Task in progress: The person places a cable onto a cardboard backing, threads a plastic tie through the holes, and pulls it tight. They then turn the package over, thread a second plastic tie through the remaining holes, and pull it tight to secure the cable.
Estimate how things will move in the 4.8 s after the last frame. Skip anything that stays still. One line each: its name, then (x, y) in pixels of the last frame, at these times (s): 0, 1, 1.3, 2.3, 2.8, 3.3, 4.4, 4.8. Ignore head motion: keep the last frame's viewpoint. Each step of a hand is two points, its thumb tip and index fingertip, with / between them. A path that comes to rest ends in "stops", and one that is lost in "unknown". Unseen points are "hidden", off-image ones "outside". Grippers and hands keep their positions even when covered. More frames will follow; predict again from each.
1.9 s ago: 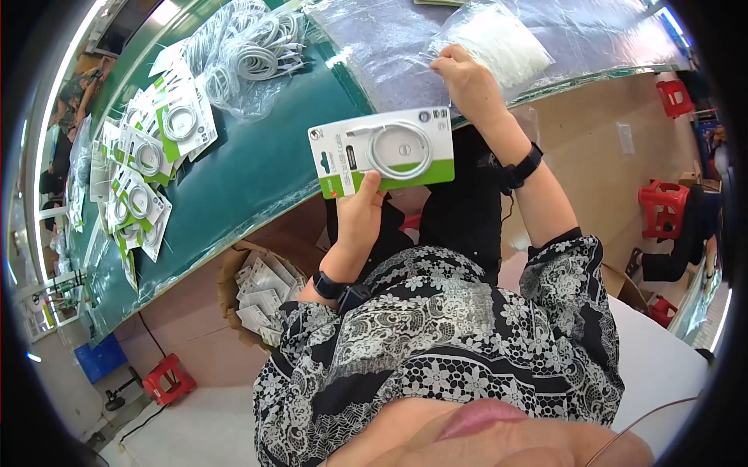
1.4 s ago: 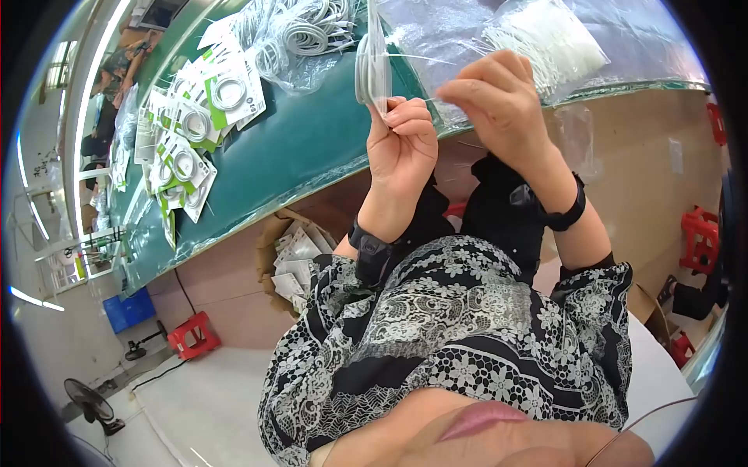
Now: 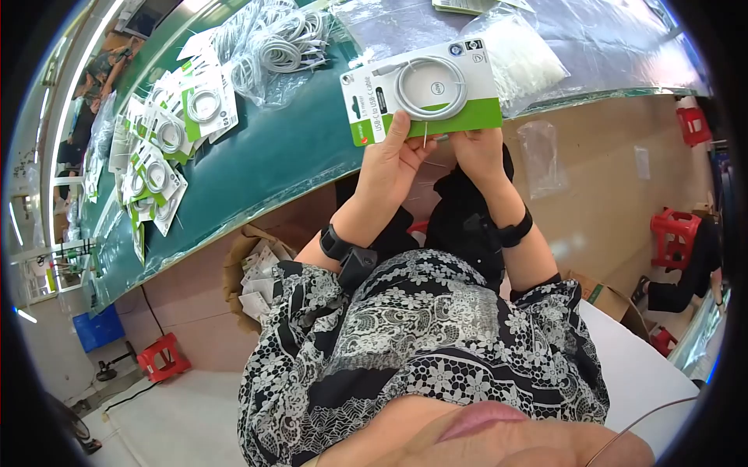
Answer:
green and white cardboard backing card: (422, 92) (406, 109) (458, 167) (463, 177) (469, 189) (465, 184) (401, 108) (394, 114)
coiled white USB-C cable: (430, 88) (433, 110) hidden hidden hidden hidden (431, 112) (426, 112)
white plastic zip tie: (425, 131) (426, 151) hidden hidden hidden hidden (443, 180) (429, 163)
left hand: (396, 112)/(411, 102) (409, 142)/(403, 116) (439, 169)/(433, 145) (431, 168)/(434, 146) (433, 173)/(439, 159) (436, 175)/(441, 157) (408, 144)/(396, 114) (404, 143)/(384, 114)
right hand: (448, 117)/(451, 104) (442, 160)/(435, 155) (437, 157)/(444, 152) (440, 207)/(430, 199) (431, 178)/(397, 179) (428, 173)/(407, 163) (456, 176)/(450, 178) (445, 159)/(444, 151)

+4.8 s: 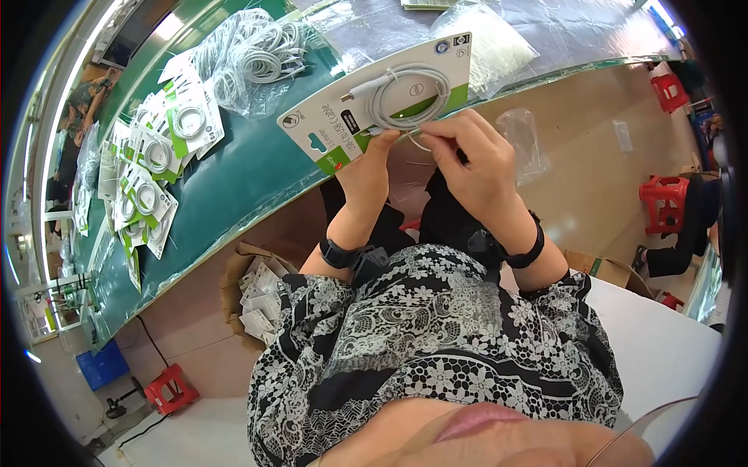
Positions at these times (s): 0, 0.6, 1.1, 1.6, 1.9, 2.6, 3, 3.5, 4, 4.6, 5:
green and white cardboard backing card: (379, 102) (417, 139) (437, 161) (437, 161) (440, 164) (398, 107) (417, 116) (422, 122) (418, 118) (420, 128) (437, 144)
coiled white USB-C cable: (408, 97) hidden hidden hidden hidden (411, 111) (430, 119) (439, 120) (435, 122) (433, 130) (448, 148)
white plastic zip tie: (417, 140) hidden hidden hidden hidden (405, 151) (427, 148) (428, 143) (425, 142) hidden hidden
left hand: (391, 127)/(368, 103) (404, 143)/(394, 127) (405, 150)/(409, 145) (405, 149)/(408, 143) (407, 151)/(410, 145) (381, 140)/(386, 119) (400, 148)/(409, 126) (422, 142)/(416, 120) (430, 142)/(421, 124) (419, 145)/(421, 131) (431, 159)/(432, 147)
right hand: (432, 135)/(430, 126) (434, 140)/(430, 127) (431, 152)/(432, 128) unknown

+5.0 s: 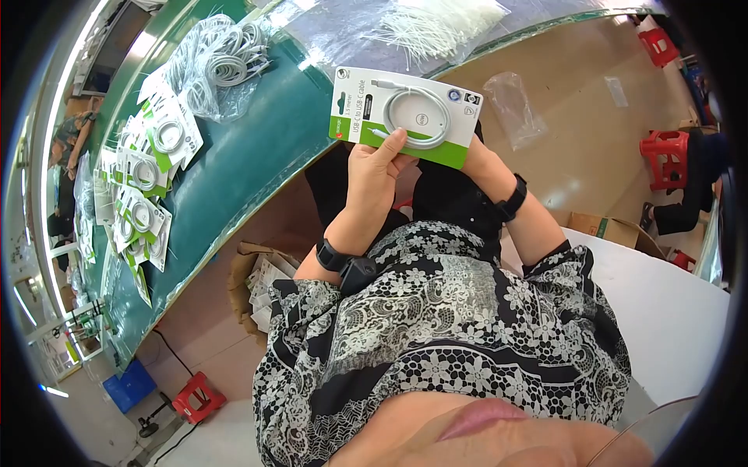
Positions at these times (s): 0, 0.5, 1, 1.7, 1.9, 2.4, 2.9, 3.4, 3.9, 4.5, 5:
green and white cardboard backing card: (404, 116) (384, 101) (315, 75) (281, 76) (281, 75) (291, 69) (306, 47) (308, 48) (310, 49) (347, 49) (350, 34)
coiled white USB-C cable: (416, 118) (405, 111) (335, 74) (288, 76) (288, 78) (285, 68) hidden hidden hidden (335, 53) (371, 48)
white plastic zip tie: hidden hidden hidden hidden hidden hidden (353, 47) (354, 47) (355, 49) (349, 57) (345, 63)
white plastic zip tie: hidden hidden hidden hidden (385, 36) (359, 44) (344, 70) (346, 72) (334, 80) (320, 91) (412, 111)
left hand: (399, 132)/(400, 120) (393, 122)/(387, 110) (352, 103)/(340, 82) (296, 89)/(288, 77) (296, 90)/(290, 78) (283, 88)/(301, 77) (308, 70)/(308, 75) (311, 72)/(312, 77) (315, 73)/(314, 80) (330, 73)/(347, 65) (363, 68)/(362, 47)
right hand: (417, 129)/(404, 101) (421, 113)/(422, 89) (365, 71)/(364, 43) (407, 38)/(399, 34) (400, 37)/(390, 33) (371, 60)/(364, 54) (393, 74)/(387, 65) (394, 76)/(388, 66) unknown

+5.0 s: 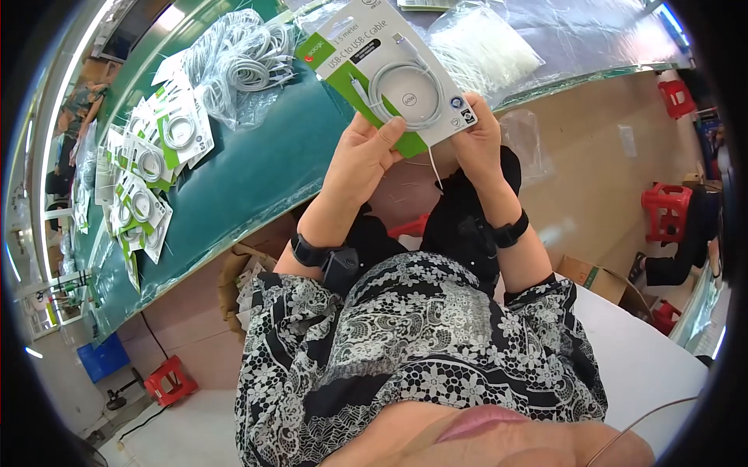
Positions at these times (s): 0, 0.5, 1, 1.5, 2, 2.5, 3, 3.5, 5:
green and white cardboard backing card: (387, 75) (371, 70) (361, 76) (441, 165) (477, 206) (477, 220) (482, 221) (368, 74) (371, 77)
coiled white USB-C cable: (406, 95) (396, 93) (382, 93) hidden hidden hidden hidden (398, 97) (398, 101)
white plastic zip tie: (376, 105) (370, 110) (357, 110) (381, 125) (399, 148) (399, 165) (409, 171) (368, 113) hidden
white plastic zip tie: (434, 163) (425, 151) (420, 151) (421, 109) hidden hidden hidden (433, 140) (409, 131)
left hand: (395, 116)/(396, 90) (395, 117)/(386, 92) (384, 116)/(378, 95) (415, 148)/(414, 128) (432, 172)/(436, 145) (434, 186)/(436, 163) (442, 191)/(449, 167) (396, 126)/(394, 103) (394, 130)/(383, 112)
right hand: (438, 117)/(441, 101) (456, 111)/(462, 89) (426, 138)/(410, 119) (437, 147)/(436, 133) (447, 165)/(445, 130) (439, 153)/(444, 128) (440, 154)/(439, 133) (437, 137)/(446, 129) (430, 138)/(423, 127)

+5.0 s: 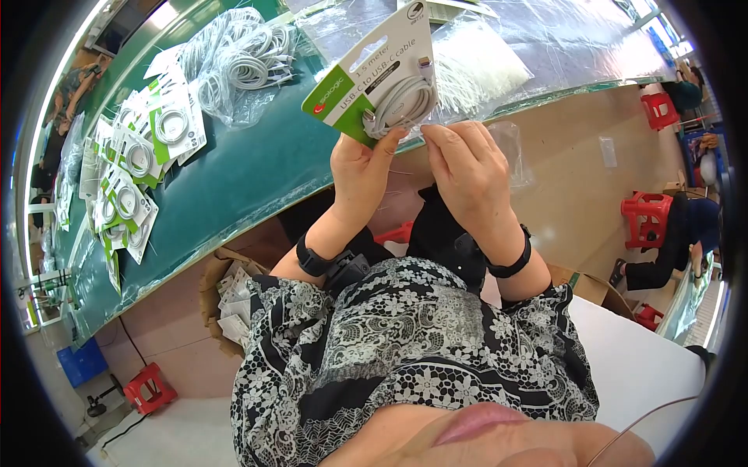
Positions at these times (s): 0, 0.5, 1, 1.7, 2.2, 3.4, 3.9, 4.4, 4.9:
green and white cardboard backing card: (380, 79) (399, 87) (384, 80) (395, 108) (392, 101) (369, 134) (371, 130) (372, 141) (374, 144)
coiled white USB-C cable: (403, 104) (411, 103) (405, 105) (408, 128) (404, 121) (374, 148) (369, 145) (372, 157) (372, 158)
white plastic zip tie: hidden hidden hidden (377, 132) (373, 127) (349, 143) (349, 135) hidden hidden
white plastic zip tie: (415, 132) (413, 129) (411, 124) (417, 165) (406, 154) (376, 177) (368, 170) hidden hidden
left hand: (399, 132)/(388, 113) (400, 134)/(392, 118) (399, 134)/(390, 120) (402, 154)/(404, 126) (400, 145)/(402, 119) (352, 153)/(363, 136) (362, 148)/(337, 121) (382, 161)/(363, 118) (379, 152)/(359, 126)
right hand: (434, 140)/(429, 128) (428, 139)/(425, 128) (422, 134)/(420, 121) (423, 157)/(416, 126) (410, 150)/(410, 131) (389, 115)/(376, 105) (387, 124)/(385, 113) (386, 139)/(384, 124) (387, 133)/(385, 118)

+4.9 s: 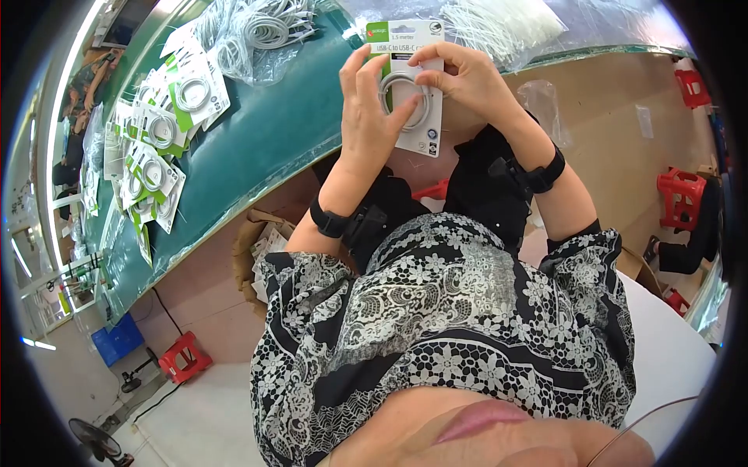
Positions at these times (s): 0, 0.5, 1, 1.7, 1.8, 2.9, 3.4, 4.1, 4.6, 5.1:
green and white cardboard backing card: (406, 88) (408, 93) (422, 95) (441, 129) (448, 125) (445, 112) (456, 133) (420, 97) (428, 94) (426, 82)
coiled white USB-C cable: (404, 103) (408, 108) (422, 110) (441, 149) (448, 144) (448, 130) (456, 145) (428, 114) (436, 110) (429, 101)
white plastic zip tie: hidden hidden (398, 103) hidden hidden (422, 123) (414, 119) (403, 113) (405, 103) (406, 94)
white plastic zip tie: hidden hidden (422, 138) hidden hidden (449, 158) (456, 170) (434, 140) (432, 132) (429, 125)
left hand: (411, 96)/(387, 69) (426, 138)/(414, 129) (403, 137)/(397, 124) (427, 171)/(439, 165) (438, 173)/(446, 164) (434, 136)/(435, 118) (440, 148)/(447, 134) (422, 131)/(416, 106) (430, 119)/(424, 102) (418, 106)/(411, 90)
right hand: (419, 77)/(415, 62) (419, 85)/(414, 72) (440, 83)/(433, 69) (447, 118)/(439, 108) (458, 110)/(449, 101) (468, 105)/(458, 92) (458, 128)/(444, 117) (483, 75)/(488, 53) (440, 108)/(451, 85) (455, 63)/(429, 64)

